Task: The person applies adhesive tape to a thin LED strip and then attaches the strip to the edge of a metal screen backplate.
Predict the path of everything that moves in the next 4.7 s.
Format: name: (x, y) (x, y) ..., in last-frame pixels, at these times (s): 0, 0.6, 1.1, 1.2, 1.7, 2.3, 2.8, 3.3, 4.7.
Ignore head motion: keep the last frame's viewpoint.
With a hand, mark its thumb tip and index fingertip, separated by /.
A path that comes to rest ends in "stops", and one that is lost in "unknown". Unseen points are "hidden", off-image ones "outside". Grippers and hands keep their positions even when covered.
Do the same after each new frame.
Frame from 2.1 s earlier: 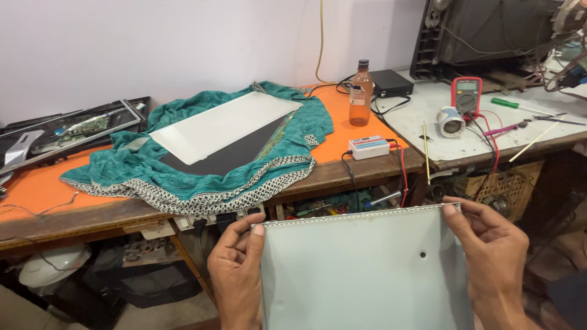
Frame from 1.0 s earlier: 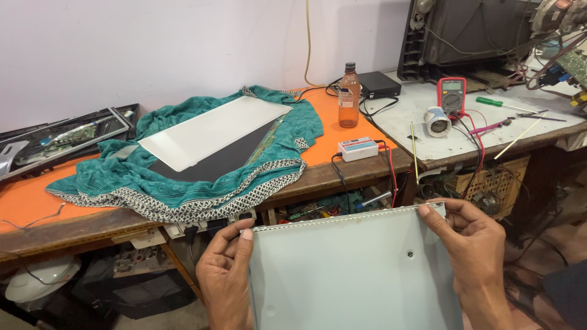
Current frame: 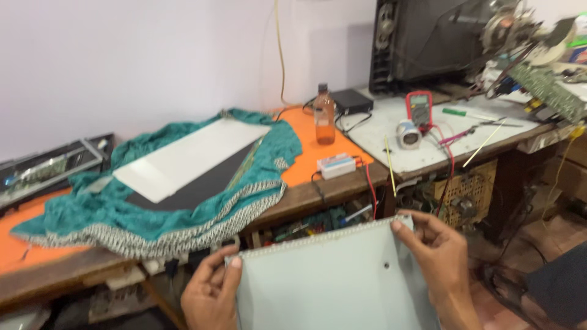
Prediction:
right hand: (396, 228)/(401, 213) (394, 226)/(405, 208) (398, 268)/(414, 245) (402, 278)/(417, 256) (407, 301)/(419, 280) (411, 304)/(423, 286) (412, 305)/(423, 290) stops

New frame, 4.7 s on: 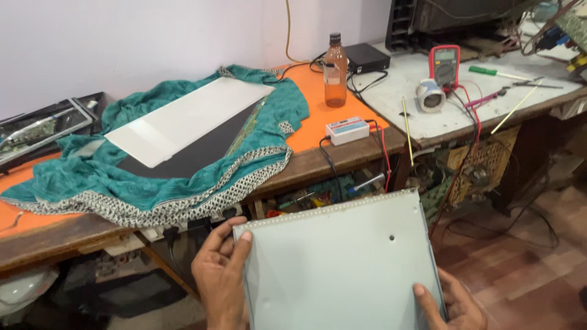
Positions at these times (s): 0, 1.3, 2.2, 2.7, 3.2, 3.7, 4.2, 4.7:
grey metal screen backplate: (338, 271) (336, 272) (326, 267) (334, 268) (331, 272) (321, 269) (326, 276) (326, 278)
thin white LED strip: (327, 212) (326, 215) (315, 218) (322, 218) (320, 219) (318, 219) (317, 216) (318, 221)
left hand: (249, 238)/(244, 223) (249, 239)/(244, 225) (242, 243)/(236, 227) (244, 248)/(235, 229) (239, 247)/(232, 231) (238, 241)/(231, 223) (245, 243)/(242, 230) (245, 238)/(243, 227)
right hand: (421, 288)/(433, 273) (423, 286)/(435, 273) (412, 287)/(426, 278) (424, 291)/(434, 277) (418, 293)/(429, 283) (370, 300)/(411, 267) (351, 220)/(348, 202) (345, 223)/(344, 213)

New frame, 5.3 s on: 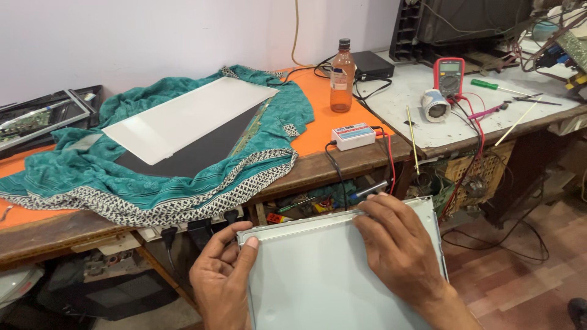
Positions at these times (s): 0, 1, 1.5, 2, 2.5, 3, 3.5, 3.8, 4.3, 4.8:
grey metal screen backplate: (344, 277) (343, 282) (338, 271) (327, 236) (323, 228) (317, 233) stops
thin white LED strip: (332, 224) (333, 226) (329, 222) (309, 176) (305, 162) (301, 164) (301, 166) (302, 167) stops
left hand: (255, 242)/(248, 227) (255, 245)/(243, 221) (256, 240)/(249, 221) (245, 194)/(230, 182) (245, 174)/(240, 163) (240, 179)/(242, 172) (242, 180)/(244, 173) (245, 181)/(246, 177) stops
right hand: (365, 227)/(362, 218) (409, 217)/(411, 208) (407, 230)/(402, 227) (373, 175)/(372, 178) (365, 162)/(363, 166) (359, 167)/(362, 177) (357, 162)/(372, 165) (351, 162)/(348, 148) (356, 157)/(356, 151) (357, 160)/(356, 156)

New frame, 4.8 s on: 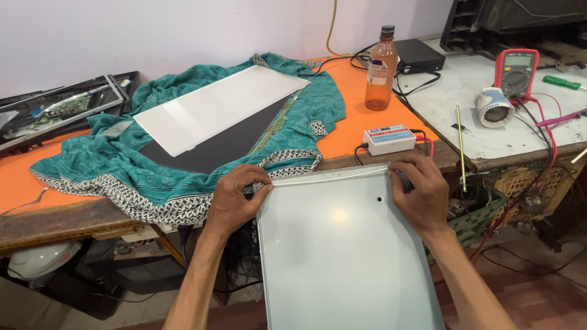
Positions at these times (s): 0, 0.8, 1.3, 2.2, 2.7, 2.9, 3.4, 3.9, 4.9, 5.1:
thin white LED strip: (332, 179) (331, 185) (323, 188) (326, 187) (329, 187) (330, 188) (332, 185) (333, 190) stops
left hand: (270, 187)/(268, 184) (267, 197)/(266, 195) (267, 203)/(260, 159) (272, 203)/(251, 142) (268, 201)/(269, 191) (269, 202)/(271, 191) (269, 199)/(269, 195) (272, 201)/(270, 195) (265, 205)/(273, 171) (266, 205)/(274, 172)
right hand: (394, 172)/(393, 167) (369, 187)/(364, 175) (319, 202)/(316, 184) (316, 221)/(339, 186) (392, 174)/(398, 154) (404, 169)/(403, 160) (410, 168)/(407, 162) (398, 178)/(399, 172) (398, 177)/(396, 171) (398, 177)/(396, 168)

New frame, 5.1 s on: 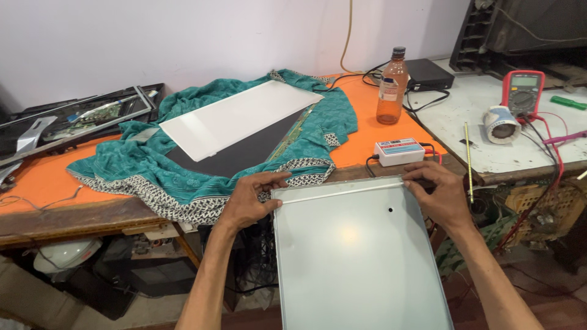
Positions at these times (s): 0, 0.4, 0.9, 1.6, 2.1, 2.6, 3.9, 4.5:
grey metal screen backplate: (354, 260) (357, 260) (359, 262) (357, 262) (359, 261) (358, 261) (333, 246) (321, 242)
thin white LED strip: (341, 193) (341, 191) (343, 193) (343, 193) (344, 192) (344, 191) (326, 194) (313, 197)
left hand: (281, 205)/(290, 174) (282, 206)/(291, 179) (284, 206)/(292, 181) (282, 206)/(290, 182) (283, 205)/(290, 180) (283, 205)/(290, 182) (265, 204)/(268, 185) (260, 207)/(261, 185)
right hand: (408, 183)/(405, 174) (453, 199)/(460, 180) (412, 287)/(407, 279) (411, 298)/(407, 291) (411, 300)/(405, 293) (411, 299)/(405, 292) (482, 292)/(476, 278) (462, 321)/(454, 313)

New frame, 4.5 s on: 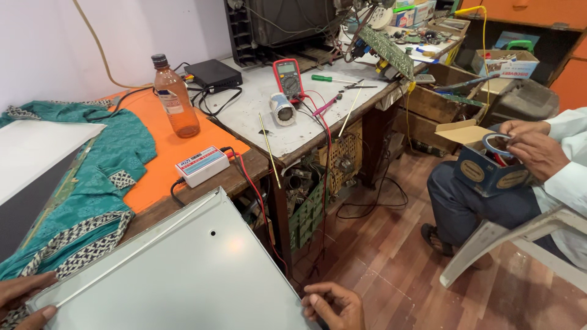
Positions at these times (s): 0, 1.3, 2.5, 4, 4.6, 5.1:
grey metal screen backplate: (179, 289) (172, 289) (183, 278) outside stops
thin white LED strip: (142, 249) (232, 264) stops
blue adhesive tape roll: (499, 145) (499, 145) (499, 145) (296, 294) (291, 293) (286, 291)
left hand: (67, 300)/(57, 268) (70, 299)/(59, 268) (78, 276)/(52, 246) (294, 321)/(281, 297) outside/(278, 310) (293, 318)/(270, 293)
right hand: (314, 296)/(308, 291) (361, 285)/(351, 281) (474, 172)/(462, 170) (303, 299)/(288, 285) (294, 309)/(281, 292) outside/(295, 307)

